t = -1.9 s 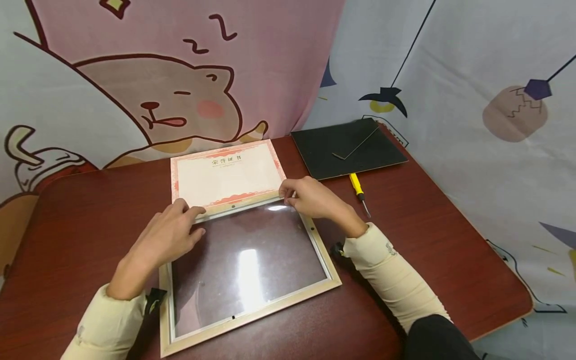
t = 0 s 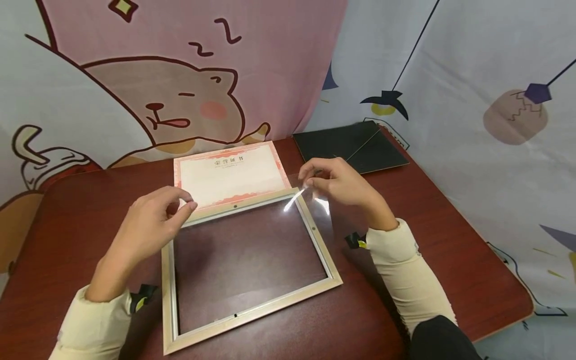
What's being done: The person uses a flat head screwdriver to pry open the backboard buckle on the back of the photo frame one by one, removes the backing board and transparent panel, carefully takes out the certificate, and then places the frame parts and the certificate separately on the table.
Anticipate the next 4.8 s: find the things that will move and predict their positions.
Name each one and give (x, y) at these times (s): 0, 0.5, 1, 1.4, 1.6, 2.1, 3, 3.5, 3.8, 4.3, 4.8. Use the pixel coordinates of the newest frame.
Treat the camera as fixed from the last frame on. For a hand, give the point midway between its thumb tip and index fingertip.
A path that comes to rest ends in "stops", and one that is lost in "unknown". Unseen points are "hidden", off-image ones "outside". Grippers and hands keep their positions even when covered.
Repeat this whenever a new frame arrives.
transparent plastic panel: (250, 246) (248, 225) (237, 179) (236, 166) (237, 166) (246, 174) (253, 210) (251, 218) (249, 218) (236, 212) (183, 134)
left hand: (198, 206) (182, 197) (143, 178) (144, 176) (152, 178) (174, 190) (199, 200) (204, 208) (204, 211) (195, 202) (155, 177)
right hand: (310, 181) (320, 171) (324, 163) (329, 159) (331, 156) (335, 153) (327, 160) (322, 164) (318, 166) (319, 161) (339, 136)

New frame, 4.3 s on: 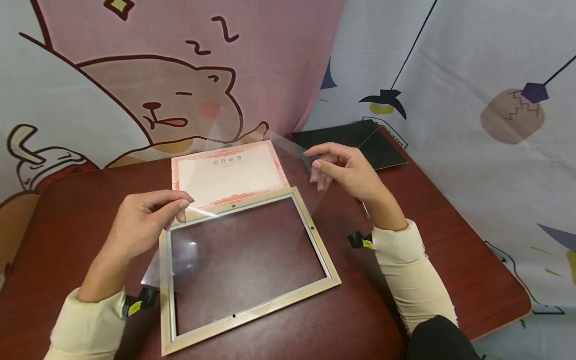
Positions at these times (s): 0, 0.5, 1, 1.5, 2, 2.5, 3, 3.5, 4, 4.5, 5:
transparent plastic panel: (234, 212) (180, 134) (116, 145) (99, 156) (97, 157) (96, 163) (97, 177) (91, 182) (92, 191) (99, 198) (101, 204)
left hand: (193, 202) (153, 178) (149, 178) (124, 171) (120, 171) (119, 175) (121, 183) (110, 188) (108, 204) (114, 216) (113, 225)
right hand: (318, 161) (338, 136) (336, 137) (321, 154) (310, 189) (309, 200) (300, 197) (298, 201) (302, 202) stops

